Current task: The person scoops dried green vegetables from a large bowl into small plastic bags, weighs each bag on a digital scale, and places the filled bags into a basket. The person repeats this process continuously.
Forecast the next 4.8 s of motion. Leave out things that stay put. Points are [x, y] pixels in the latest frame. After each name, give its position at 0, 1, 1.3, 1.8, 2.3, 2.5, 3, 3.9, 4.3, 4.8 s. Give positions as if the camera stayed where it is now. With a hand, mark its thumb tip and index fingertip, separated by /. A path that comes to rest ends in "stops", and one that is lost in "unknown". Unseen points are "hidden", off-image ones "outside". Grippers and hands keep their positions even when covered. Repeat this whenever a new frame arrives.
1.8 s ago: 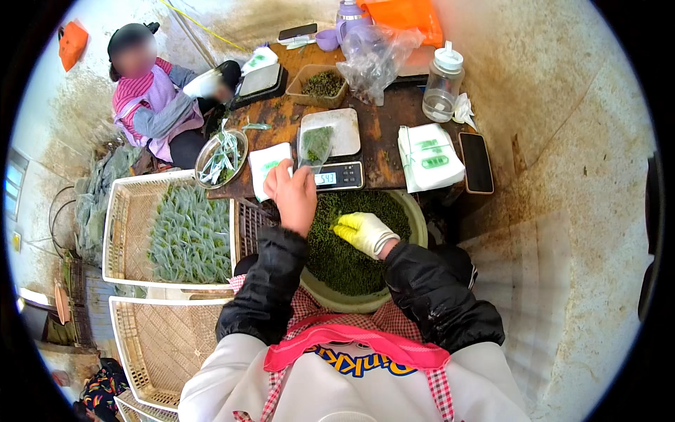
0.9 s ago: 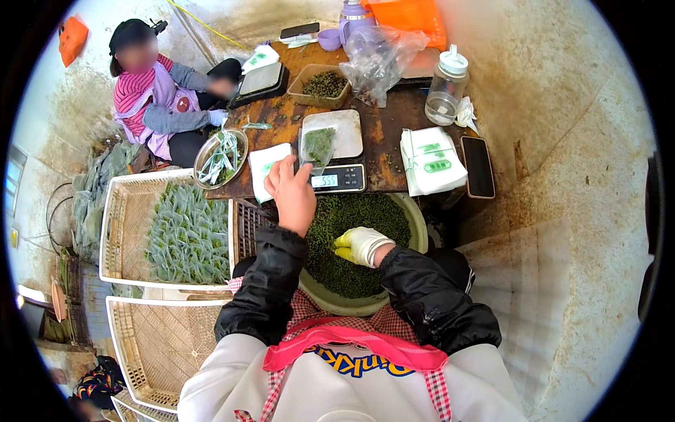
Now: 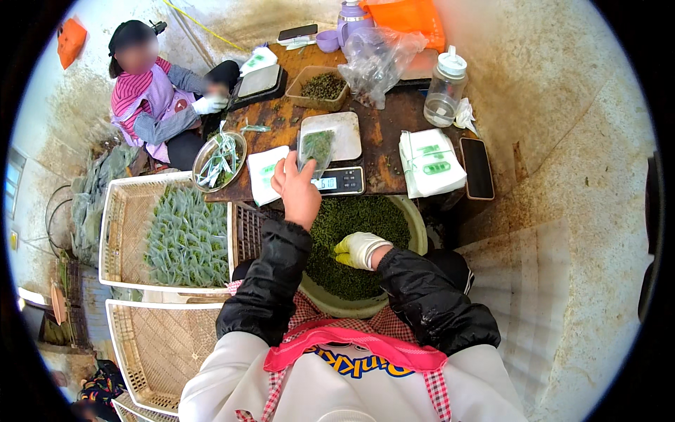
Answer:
small clear plastic bag of greens: [315, 149] [315, 149] [315, 149] [315, 149] [315, 149] [315, 149] [323, 254] [206, 333] [210, 333] [238, 335]
left hand: [305, 182]/[314, 166] [297, 200]/[305, 188] [304, 180]/[313, 169] [293, 185]/[300, 177] [385, 264]/[392, 257] [306, 184]/[313, 170] [318, 256]/[314, 253] [211, 333]/[213, 337] [219, 336]/[221, 339] [247, 343]/[233, 332]
right hand: [340, 260]/[338, 252] [353, 262]/[353, 259] [354, 263]/[354, 259] [366, 262]/[355, 257] [369, 244]/[364, 231] [379, 274]/[371, 265] [339, 259]/[337, 247] [341, 295]/[331, 288] [337, 295]/[330, 289] [348, 293]/[341, 288]

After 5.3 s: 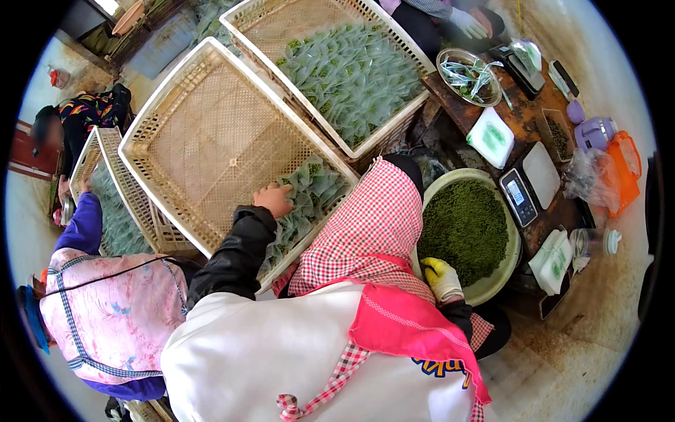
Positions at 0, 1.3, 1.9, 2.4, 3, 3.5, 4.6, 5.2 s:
small clear plastic bag of greens: hidden [489, 137] [478, 179] [465, 186] [450, 198] [436, 227] [441, 238] [441, 240]
left hand: [288, 202]/[287, 185] [469, 149]/[466, 149] [475, 224]/[473, 198] [469, 215]/[467, 214] [461, 232]/[469, 231] [441, 222]/[454, 220] [452, 228]/[453, 231] [444, 228]/[451, 223]
right hand: [427, 269]/[424, 261] [422, 271]/[421, 263] [482, 209]/[484, 200] [480, 223]/[481, 216] [459, 234]/[465, 223] [420, 267]/[418, 254] [482, 248]/[493, 237] [488, 238]/[488, 218]

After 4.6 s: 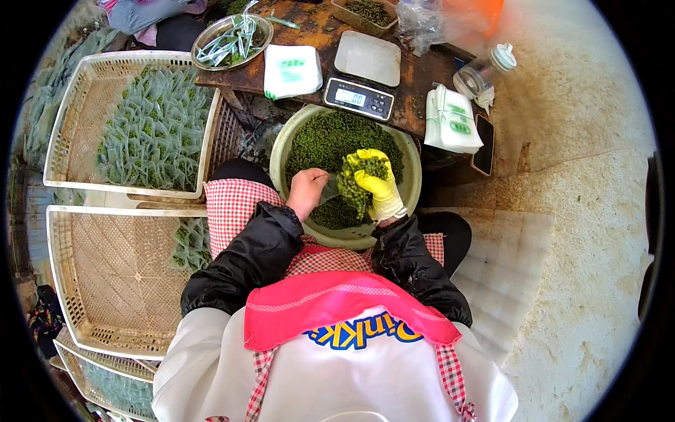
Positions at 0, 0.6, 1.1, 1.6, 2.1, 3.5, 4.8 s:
small clear plastic bag of greens: [330, 188] [332, 189] [306, 181] [314, 184] [317, 187] [330, 182] [356, 62]
handful of dried green vegetables: [359, 179] [336, 180] [341, 194] [348, 192] hidden hidden hidden
left hand: [325, 176]/[329, 176] [317, 182]/[323, 171] [329, 187]/[336, 177] [338, 192]/[342, 184] [331, 185]/[333, 179] [347, 198]/[354, 191] [347, 92]/[351, 86]
right hand: [358, 175]/[364, 154] [347, 169]/[336, 147] [346, 197]/[336, 172] [342, 196]/[346, 171] [340, 203]/[344, 166] [347, 177]/[352, 162] [375, 169]/[369, 152]

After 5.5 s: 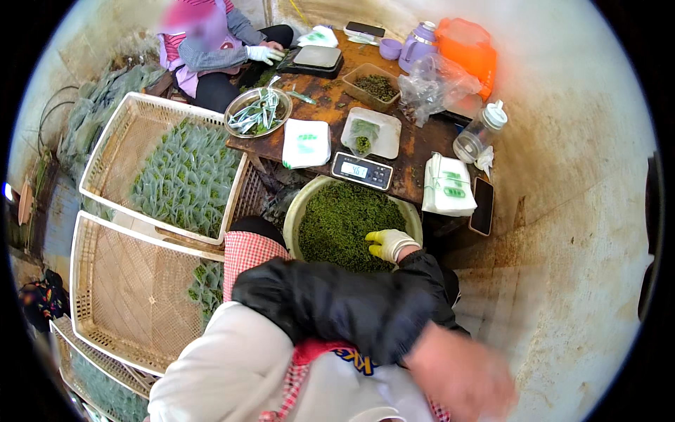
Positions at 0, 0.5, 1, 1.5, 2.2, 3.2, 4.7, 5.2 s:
left hand: outside/[491, 421] [322, 214]/[317, 204] [323, 205]/[322, 202] [342, 204]/[342, 203] [351, 151]/[357, 144] [347, 169]/[339, 165] [330, 218]/[331, 214] [355, 155]/[353, 151]
right hand: [370, 249]/[368, 238] [374, 246]/[371, 233] [366, 248]/[363, 237] [367, 244]/[365, 234] [363, 248]/[357, 236] [361, 249]/[355, 237] [360, 251]/[354, 240] unknown

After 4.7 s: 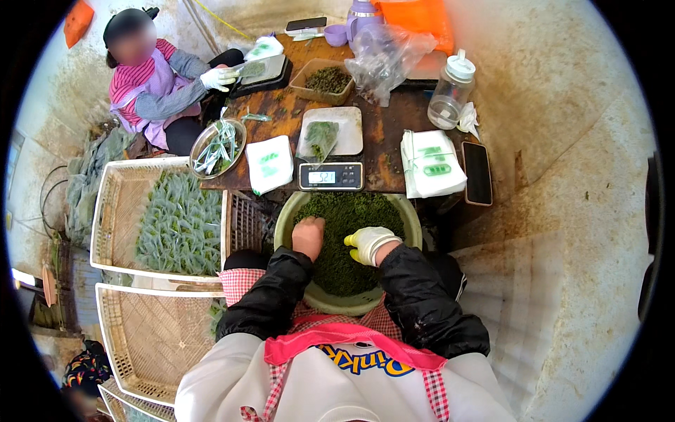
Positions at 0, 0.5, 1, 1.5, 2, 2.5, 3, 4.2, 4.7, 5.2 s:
left hand: [321, 228]/[321, 223] [313, 163]/[310, 158] [303, 210]/[302, 206] [299, 177]/[300, 171] [307, 159]/[306, 156] [314, 157]/[314, 154] [298, 153]/[297, 150] [302, 170]/[310, 170] [301, 170]/[313, 160] [293, 179]/[297, 180]

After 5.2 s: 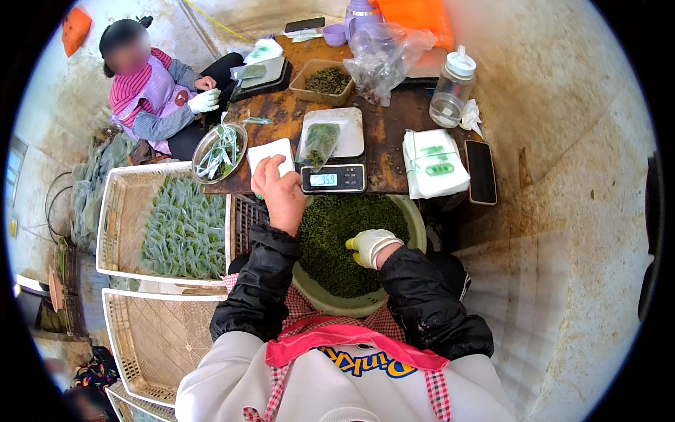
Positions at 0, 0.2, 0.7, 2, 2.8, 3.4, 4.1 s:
small clear plastic bag of greens: [321, 142] [321, 142] [321, 142] [321, 142] [321, 142] [315, 160] [271, 264]
left hand: [294, 182]/[298, 183] [297, 180]/[305, 173] [294, 183]/[300, 179] [314, 174]/[315, 173] [305, 197]/[308, 190] [297, 179]/[303, 170] [258, 268]/[259, 263]

